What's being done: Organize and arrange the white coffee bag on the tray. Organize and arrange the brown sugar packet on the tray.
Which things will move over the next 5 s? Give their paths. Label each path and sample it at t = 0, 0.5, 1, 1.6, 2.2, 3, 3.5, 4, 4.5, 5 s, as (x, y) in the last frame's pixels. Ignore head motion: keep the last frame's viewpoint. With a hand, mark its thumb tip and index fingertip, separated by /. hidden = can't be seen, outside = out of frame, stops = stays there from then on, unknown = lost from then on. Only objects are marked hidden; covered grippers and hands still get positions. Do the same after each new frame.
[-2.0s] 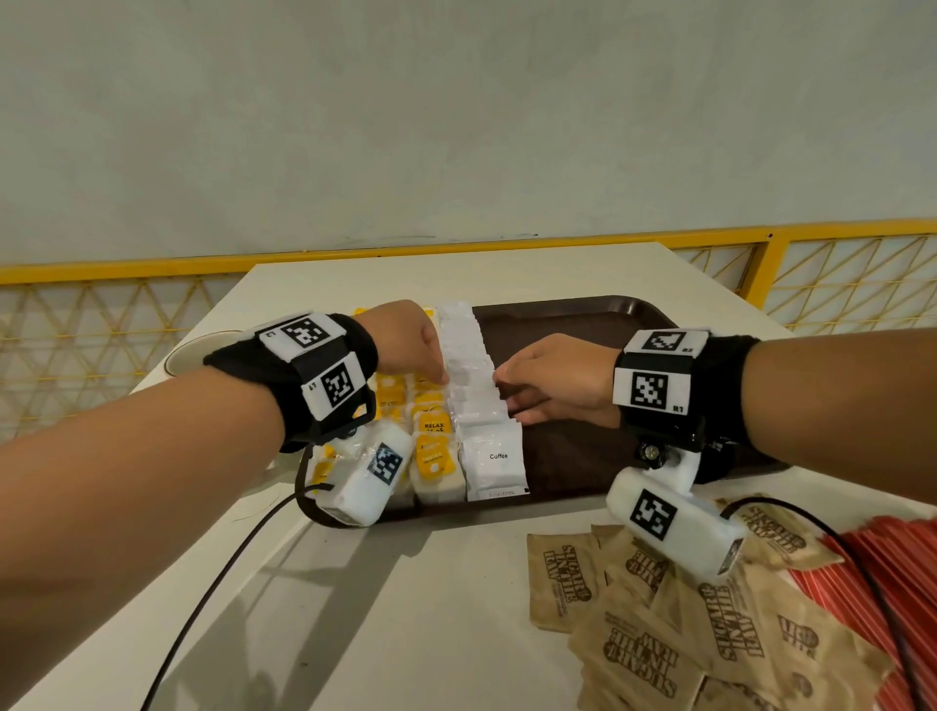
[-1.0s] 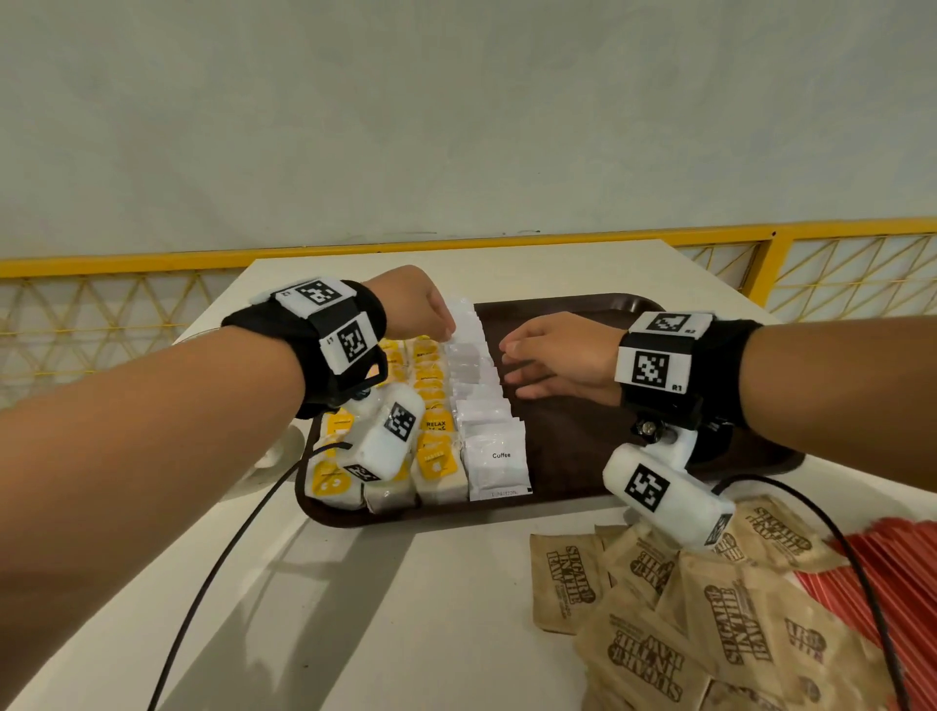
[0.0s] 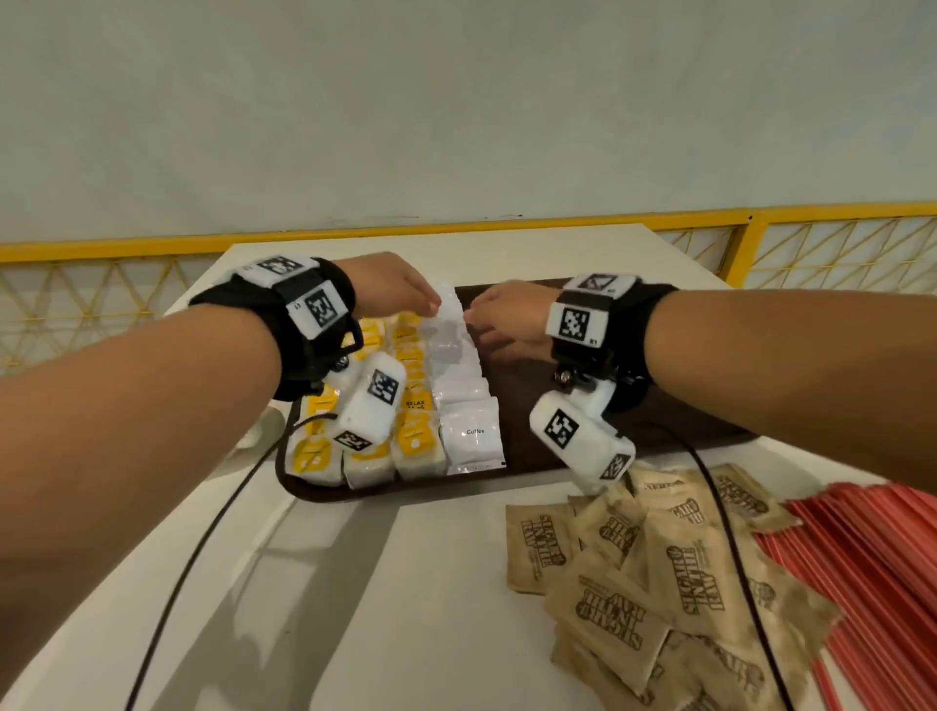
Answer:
bunch of brown sugar packets: (615, 572) (633, 565) (581, 533) (564, 527) (565, 530) (519, 261) (442, 138) (468, 225) (449, 216) (456, 216)
bunch of brown sugar packets: (700, 575) (719, 582) (725, 613) (716, 604) (723, 605) (663, 326) (503, 255) (614, 204) (678, 139) (630, 148)
left hand: (436, 306)/(442, 304) (658, 666)/(618, 563) (603, 638)/(579, 501) (567, 595)/(565, 499) (567, 590)/(569, 516) (510, 257)/(505, 255) (430, 132)/(443, 125) (468, 203)/(468, 209) (474, 203)/(473, 191) (451, 200)/(443, 200)
right hand: (461, 323)/(465, 320) (761, 676)/(626, 488) (659, 647)/(579, 498) (633, 563)/(579, 500) (742, 647)/(652, 584) (669, 311)/(625, 300) (472, 236)/(451, 211) (599, 184)/(544, 166) (687, 111)/(630, 102) (625, 129)/(593, 100)

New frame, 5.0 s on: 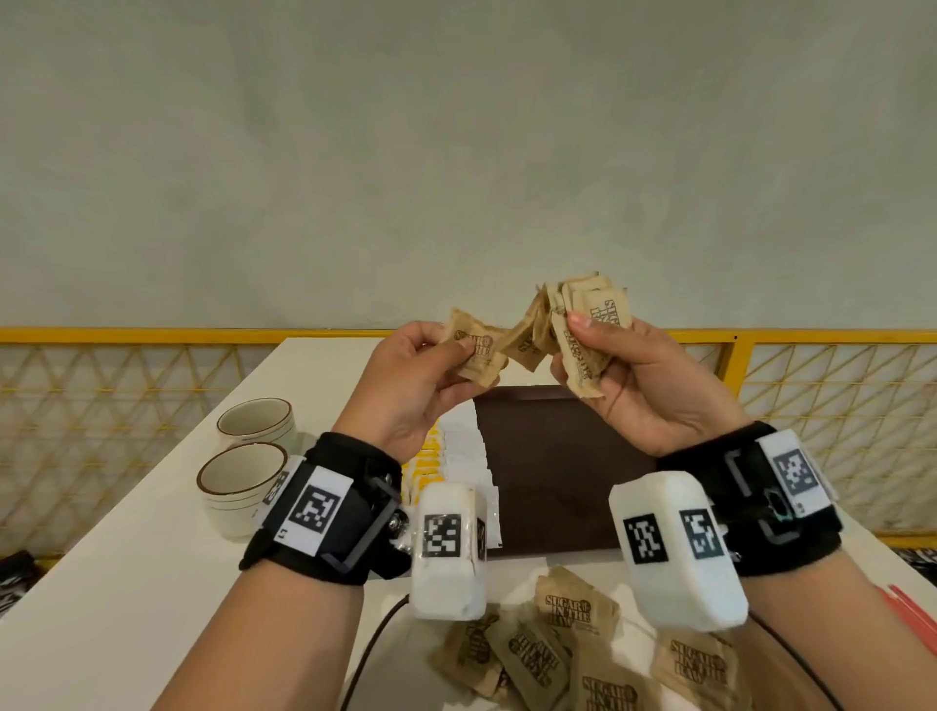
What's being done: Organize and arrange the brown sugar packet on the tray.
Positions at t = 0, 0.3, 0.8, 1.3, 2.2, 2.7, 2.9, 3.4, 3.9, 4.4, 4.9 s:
bunch of brown sugar packets: (473, 346) (496, 375) (466, 348) (483, 343) (441, 350) (472, 354) (458, 358) (486, 421) (469, 377) (457, 366) (456, 353)
bunch of brown sugar packets: (580, 328) (569, 328) (531, 348) (532, 353) (554, 344) (595, 323) (539, 366) (545, 397) (549, 365) (576, 355) (536, 380)
left hand: (469, 342)/(464, 343) (501, 370)/(501, 328) (455, 325)/(451, 289) (455, 300)/(497, 307) (474, 329)/(476, 306) (486, 347)/(473, 335) (479, 341)/(481, 328) (516, 373)/(541, 404) (517, 380)/(509, 364) (480, 360)/(480, 341) (469, 341)/(480, 332)
right hand: (574, 320)/(552, 308) (559, 319)/(541, 309) (517, 334)/(496, 322) (519, 335)/(508, 322) (540, 334)/(526, 316) (575, 321)/(571, 298) (520, 372)/(511, 349) (519, 407)/(512, 392) (533, 366)/(516, 354) (559, 361)/(550, 342) (519, 387)/(501, 366)

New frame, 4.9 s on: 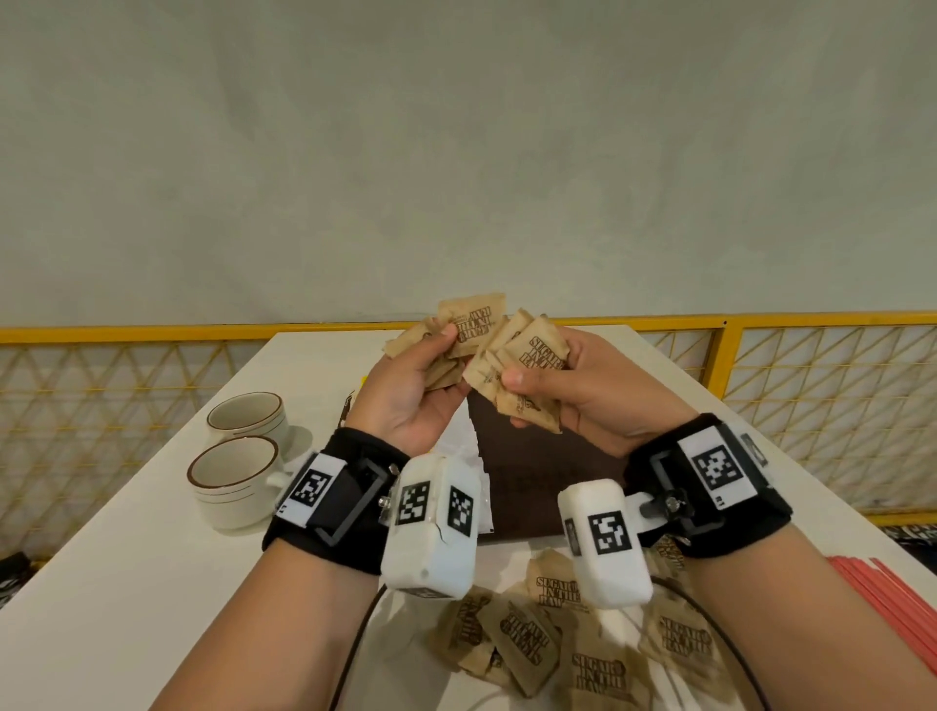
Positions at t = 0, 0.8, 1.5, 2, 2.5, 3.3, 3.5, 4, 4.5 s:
bunch of brown sugar packets: (444, 342) (498, 430) (452, 360) (462, 370) (436, 357) (461, 376) (455, 369) (446, 366) (459, 367)
bunch of brown sugar packets: (523, 367) (545, 389) (535, 400) (507, 419) (499, 375) (517, 381) (521, 373) (536, 370) (521, 400)
left hand: (456, 329)/(468, 321) (499, 341)/(570, 425) (500, 354)/(499, 351) (507, 374)/(510, 364) (462, 325)/(461, 328) (490, 344)/(508, 328) (480, 343)/(488, 318) (465, 328)/(458, 335) (504, 365)/(500, 369)
right hand: (505, 373)/(487, 353) (526, 401)/(522, 391) (512, 416)/(507, 402) (481, 421)/(469, 385) (495, 368)/(479, 356) (500, 373)/(487, 356) (509, 367)/(491, 340) (530, 355)/(517, 350) (501, 393)/(492, 382)

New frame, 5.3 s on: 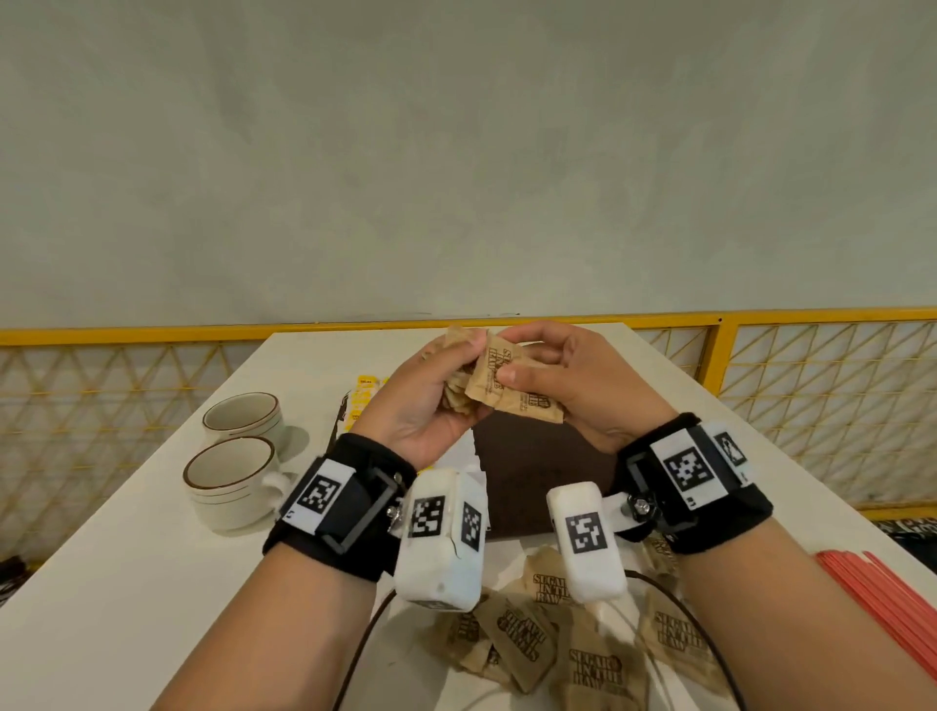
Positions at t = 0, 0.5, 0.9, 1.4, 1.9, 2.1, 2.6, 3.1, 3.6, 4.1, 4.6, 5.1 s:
bunch of brown sugar packets: (458, 375) (475, 397) (471, 389) (485, 396) (469, 373) (470, 371) (469, 370) (451, 364) (470, 381) (494, 396) (487, 400) (502, 404)
bunch of brown sugar packets: (517, 381) (545, 387) (551, 373) (533, 358) hidden hidden hidden hidden hidden hidden hidden hidden
left hand: (487, 336)/(497, 340) (495, 344)/(510, 364) (488, 371)/(485, 357) (504, 379)/(501, 367) (476, 359)/(472, 348) (474, 357)/(469, 347) (477, 351)/(477, 340) (457, 347)/(455, 339) (483, 351)/(490, 343) (488, 359)/(501, 374) (492, 370)/(499, 374) (476, 343)/(538, 392)
right hand: (500, 374)/(495, 341) (533, 361)/(525, 349) (541, 364)/(520, 322) (514, 377)/(506, 331) (546, 342)/(543, 326) (543, 332)/(535, 332) (549, 338)/(554, 321) (548, 333)/(540, 318) (529, 356)/(533, 355) (532, 381)/(537, 381) (498, 393)/(493, 368) (514, 390)/(498, 364)

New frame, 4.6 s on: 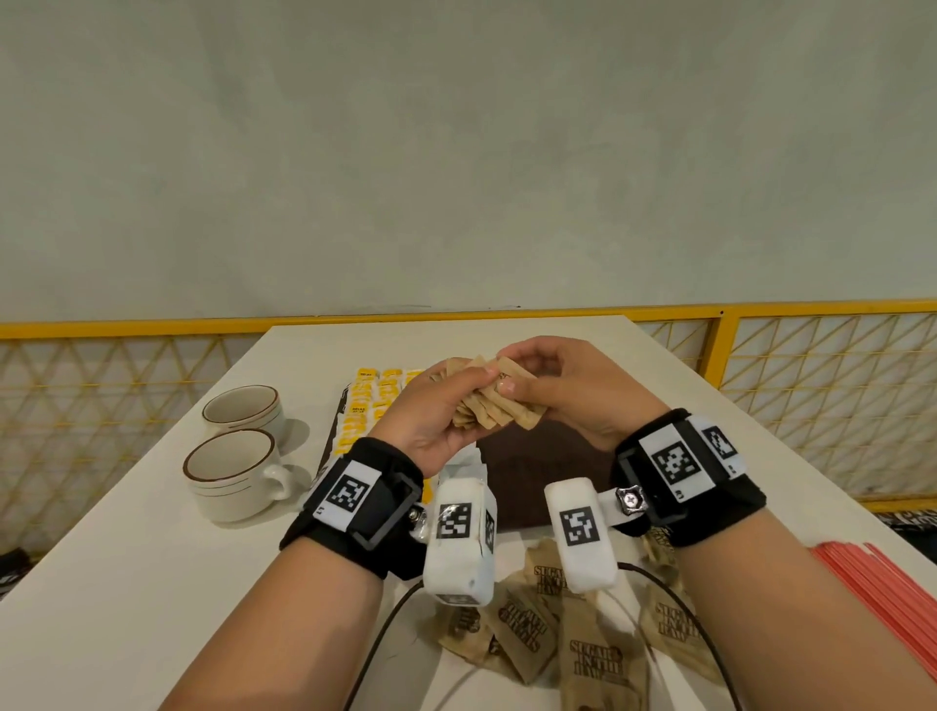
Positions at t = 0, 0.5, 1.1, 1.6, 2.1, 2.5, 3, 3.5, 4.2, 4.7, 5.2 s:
bunch of brown sugar packets: (488, 393) (503, 397) (476, 390) (471, 367) (464, 375) (472, 384) (433, 366) hidden hidden hidden hidden
few brown sugar packets: hidden hidden hidden hidden hidden hidden (488, 301) (485, 325) (485, 338) (483, 354) (480, 358)
left hand: (492, 362)/(499, 366) (477, 335)/(539, 385) (440, 310)/(524, 367) (458, 311)/(508, 346) (501, 386)/(501, 339) (502, 382)/(524, 351) (439, 311)/(453, 305) (445, 324)/(447, 334) (471, 348)/(470, 351) (465, 352)/(465, 357) (466, 357)/(465, 361)
right hand: (499, 386)/(494, 361) (515, 383)/(499, 357) (473, 434)/(453, 375) (438, 426)/(458, 351) (494, 409)/(452, 333) (495, 380)/(472, 347) (506, 313)/(498, 307) (497, 341)/(491, 324) (497, 364)/(493, 354) (502, 376)/(499, 359) (495, 377)/(496, 360)

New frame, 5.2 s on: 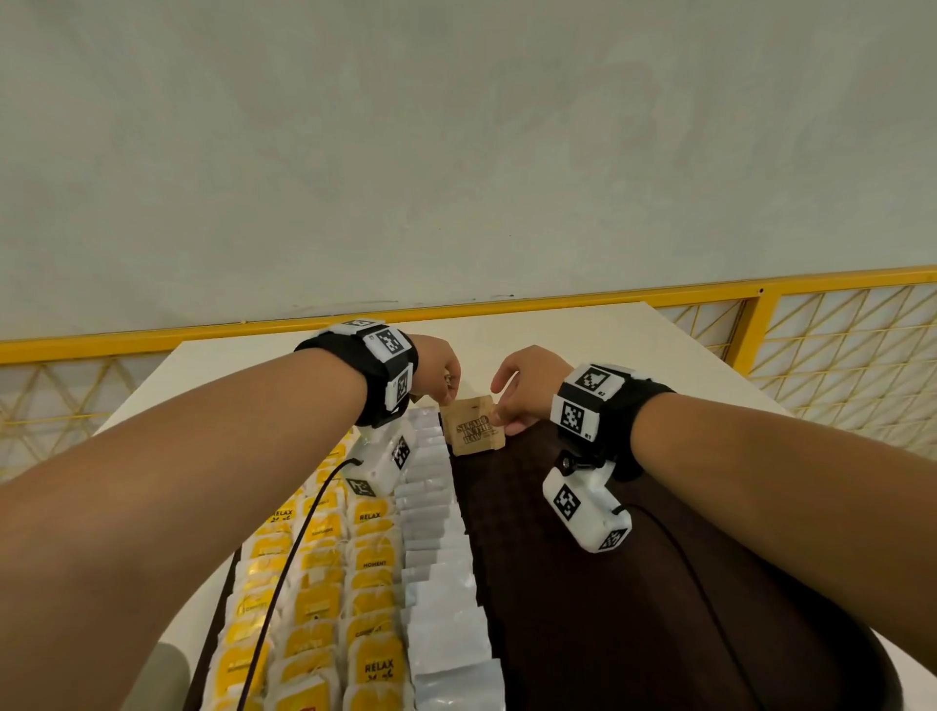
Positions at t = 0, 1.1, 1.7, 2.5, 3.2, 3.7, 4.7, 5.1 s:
bunch of brown sugar packets: hidden (425, 372) (428, 345) hidden hidden hidden (440, 371) (441, 364)
few brown sugar packets: hidden hidden hidden (478, 437) (485, 449) (485, 459) (479, 468) (479, 468)
left hand: (449, 395)/(448, 398) (464, 388)/(472, 354) (473, 345)/(490, 327) (452, 413)/(456, 421) (450, 433)/(451, 432) (454, 435)/(454, 430) (485, 398)/(503, 348) (483, 376)/(509, 343)
right hand: (493, 424)/(493, 398) (485, 373)/(492, 360) (444, 359)/(451, 323) (489, 445)/(474, 418) (508, 440)/(503, 425) (504, 448)/(499, 434) (462, 377)/(457, 349) (455, 366)/(455, 336)

